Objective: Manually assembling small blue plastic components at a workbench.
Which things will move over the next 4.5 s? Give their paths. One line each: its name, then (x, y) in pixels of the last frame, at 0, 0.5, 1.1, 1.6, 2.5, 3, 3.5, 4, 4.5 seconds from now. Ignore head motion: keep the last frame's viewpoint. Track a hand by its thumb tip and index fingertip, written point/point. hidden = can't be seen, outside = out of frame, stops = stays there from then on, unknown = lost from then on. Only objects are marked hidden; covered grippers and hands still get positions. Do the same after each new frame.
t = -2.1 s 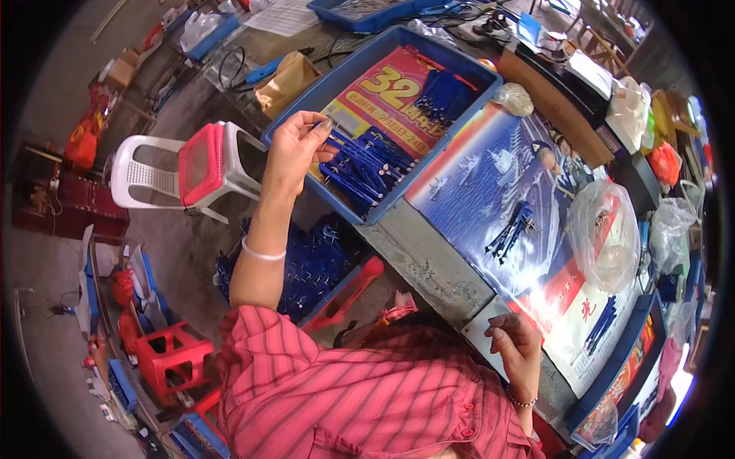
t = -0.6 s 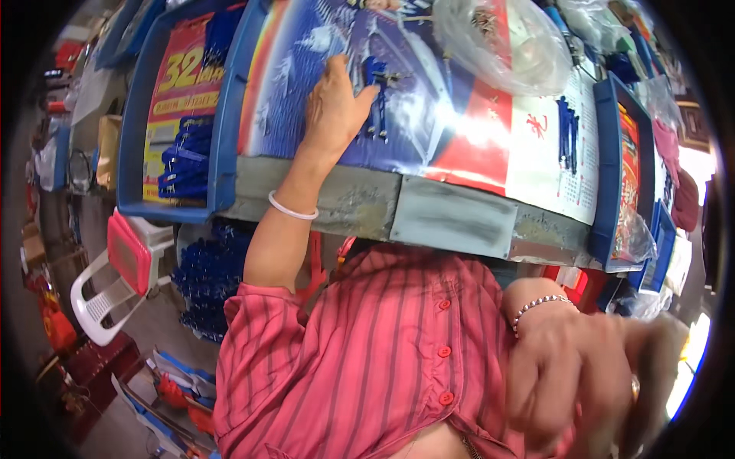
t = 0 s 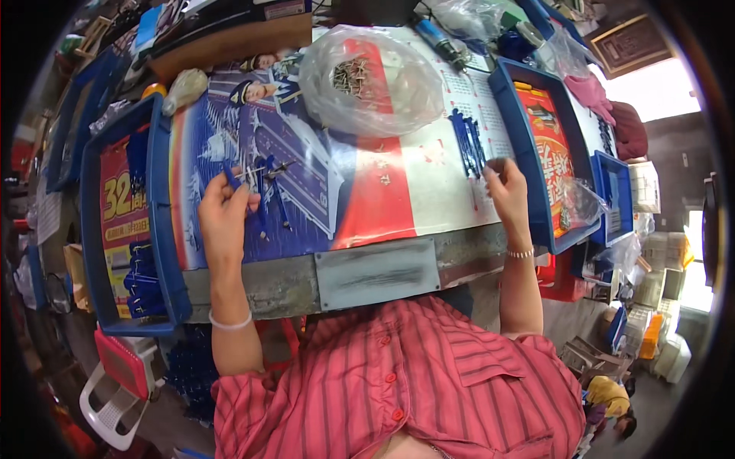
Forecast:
blue plastic leg with metal screw: (235, 184) (331, 259) (325, 267) (304, 267) (293, 274) (334, 253) (267, 239) (269, 250) (294, 257)
blue plastic leg: hidden hidden (460, 200) (369, 275) (354, 282) (383, 257) (328, 240) (330, 258) (358, 274)
left hand: (244, 185)/(242, 174) (343, 272)/(346, 253) (334, 272)/(352, 278) (312, 269)/(334, 267) (306, 270)/(324, 266) (353, 249)/(368, 248) (267, 231)/(288, 237) (274, 240)/(291, 240) (314, 249)/(331, 246)
right hand: (488, 171)/(488, 168) (493, 134)/(497, 143) (457, 179)/(462, 171) (359, 255)/(371, 250) (359, 249)/(353, 247) (391, 243)/(386, 240) (323, 203)/(327, 203) (325, 222)/(330, 217) (376, 229)/(358, 235)

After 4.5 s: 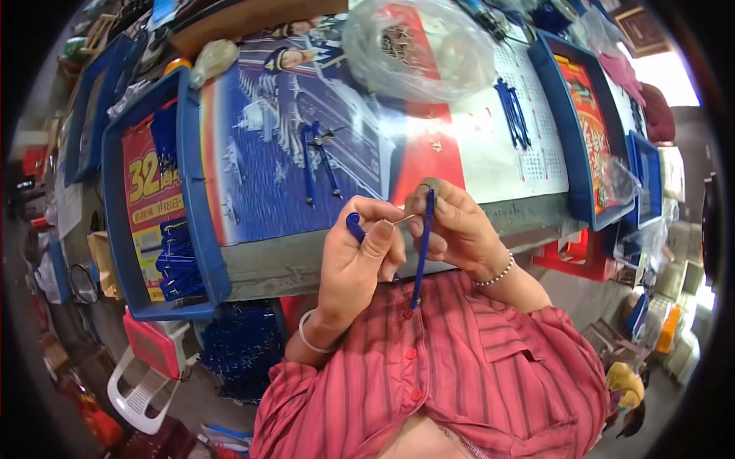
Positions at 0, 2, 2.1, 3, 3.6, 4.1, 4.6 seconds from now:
blue plastic leg with metal screw: (357, 229) (465, 266) (465, 267) (459, 229) (476, 235) (481, 242) (465, 237)
blue plastic leg: (424, 246) (463, 195) (466, 211) (502, 229) (503, 243) (503, 231) (492, 241)
left hand: (382, 220)/(395, 217) (465, 250)/(476, 244) (472, 254)/(481, 245) (484, 222)/(478, 214) (506, 232)/(500, 226) (507, 238)/(496, 229) (487, 233)/(475, 225)
right hand: (444, 199)/(422, 205) (479, 220)/(478, 238) (476, 217)/(467, 230) (505, 223)/(497, 208) (524, 209)/(504, 220) (519, 214)/(500, 219) (489, 214)/(483, 224)

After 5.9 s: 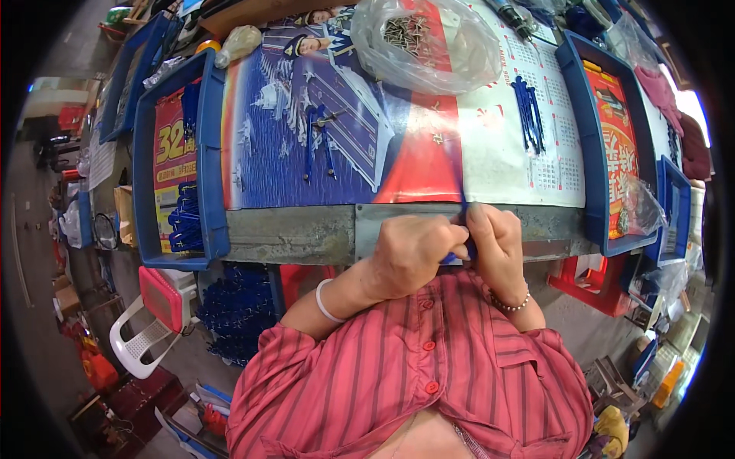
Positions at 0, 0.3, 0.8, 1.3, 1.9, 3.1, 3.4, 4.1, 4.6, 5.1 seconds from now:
blue plastic leg with metal screw: (448, 258) (452, 269) (434, 230) (459, 233) (463, 231) (449, 228) (434, 219) (445, 212) (461, 232) (465, 234)
blue plastic leg: (466, 224) (451, 204) (493, 214) (499, 235) (488, 248) (487, 230) (471, 234) (521, 218) (535, 193) (530, 189)
left hand: (462, 249)/(458, 233) (456, 259)/(459, 246) (465, 235)/(460, 224) (488, 237)/(485, 228) (488, 235)/(485, 228) (468, 217)/(462, 206) (471, 224)/(459, 207) (476, 221)/(469, 211) (489, 235)/(479, 223) (493, 239)/(483, 224)
right hand: (469, 211)/(456, 221) (467, 214)/(455, 226) (521, 227)/(488, 202) (516, 222)/(497, 212) (514, 220)/(497, 217) (480, 187)/(469, 183) (480, 206)/(464, 192) (482, 221)/(484, 193) (523, 220)/(494, 198) (516, 221)/(482, 207)

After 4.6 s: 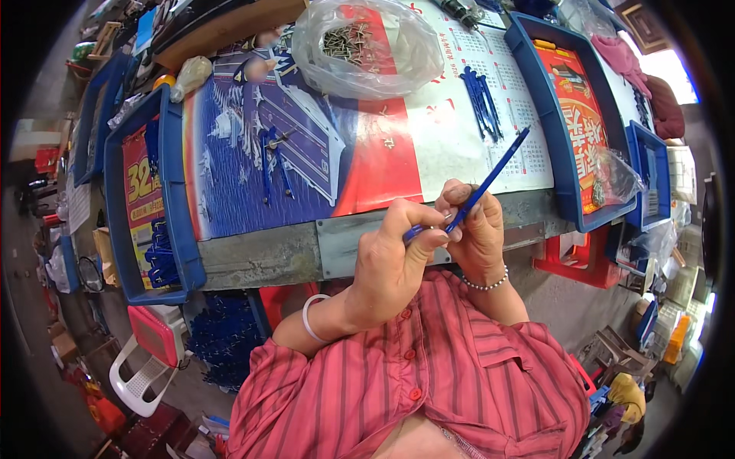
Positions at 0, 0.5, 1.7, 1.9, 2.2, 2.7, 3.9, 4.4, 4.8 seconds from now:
blue plastic leg with metal screw: (413, 233) (417, 235) (430, 222) (405, 213) (396, 235) (409, 231) (395, 227) (376, 230) (373, 228)
blue plastic leg: (488, 180) (482, 177) (474, 167) (475, 172) (465, 169) (468, 173) (410, 185) (426, 220) (410, 231)
left hand: (442, 231)/(432, 221) (446, 235)/(436, 221) (439, 223)/(427, 209) (427, 214)/(425, 210) (425, 232)/(414, 219) (437, 232)/(431, 222) (403, 234)/(399, 223) (407, 230)/(400, 225) (393, 223)/(383, 213)
right hand: (479, 210)/(446, 193) (471, 213)/(435, 204) (461, 198)/(444, 190) (450, 204)/(435, 194) (457, 197)/(431, 188) (466, 205)/(436, 203) (416, 215)/(409, 225) (434, 194)/(387, 220) (442, 256)/(395, 268)

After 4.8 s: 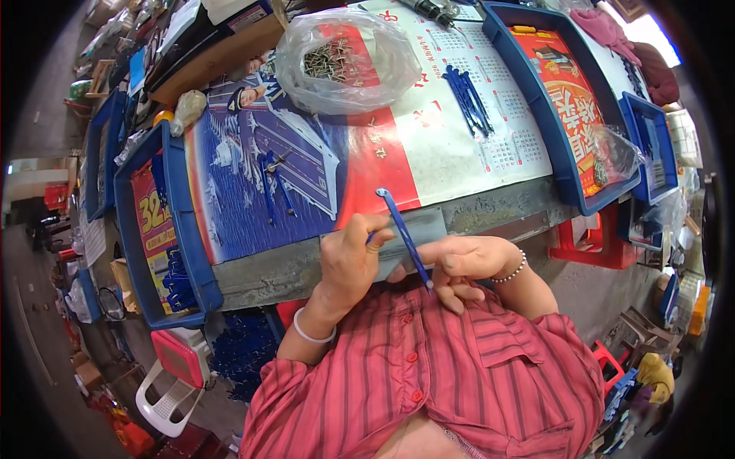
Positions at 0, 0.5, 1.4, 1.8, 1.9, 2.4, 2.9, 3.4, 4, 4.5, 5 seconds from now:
blue plastic leg with metal screw: (371, 239) (378, 259) (356, 272) (336, 232) (338, 230) (341, 231) (412, 266) (409, 262) (419, 270) (421, 270) (388, 259)
blue plastic leg: (405, 238) (424, 254) (393, 252) (381, 268) (378, 268) (388, 253) (449, 243) (443, 259) (444, 242) (448, 271) (448, 263)
left hand: (390, 231)/(379, 223) (404, 261)/(399, 256) (381, 250)/(365, 246) (342, 228)/(344, 239) (341, 226)/(347, 245) (355, 236)/(358, 232) (436, 259)/(427, 248) (431, 260)/(424, 256) (433, 266)/(424, 259) (435, 271)/(426, 261) (413, 258)/(413, 251)
right hand: (438, 258)/(397, 275) (427, 221)/(412, 247) (394, 259)/(386, 266) (372, 291)/(382, 276) (369, 290)/(376, 274) (381, 267)/(379, 264) (462, 233)/(439, 226) (464, 233)/(445, 231) (445, 249)/(443, 240) (445, 258)/(444, 252) (460, 227)/(446, 231)

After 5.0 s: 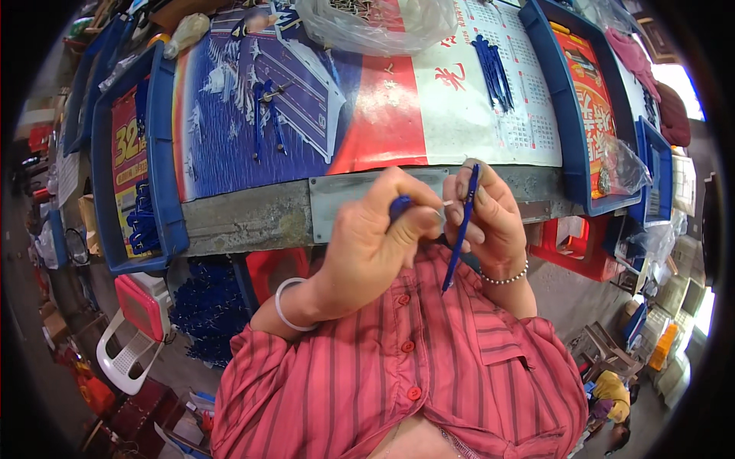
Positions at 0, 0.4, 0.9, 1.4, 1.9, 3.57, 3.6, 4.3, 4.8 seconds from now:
blue plastic leg with metal screw: (400, 208) (410, 213) (413, 221) (414, 227) (374, 202) (364, 229) (356, 227) hidden hidden
blue plastic leg: (462, 227) (449, 233) (464, 206) (441, 233) (429, 244) (424, 181) (421, 203) (356, 213) (382, 200)
left hand: (432, 211)/(430, 204) (443, 220)/(440, 212) (447, 239)/(446, 226) (427, 229)/(421, 218) (406, 209)/(402, 203) (395, 222)/(389, 219) (390, 223)/(383, 219) (326, 190)/(341, 197) (391, 236)/(397, 142)
right hand: (483, 188)/(465, 191) (477, 194)/(456, 195) (476, 213)/(454, 205) (442, 203)/(448, 205) (435, 193)/(416, 176) (448, 267)/(411, 203) (426, 259)/(410, 205) (357, 253)/(378, 228) (385, 230)/(397, 204)

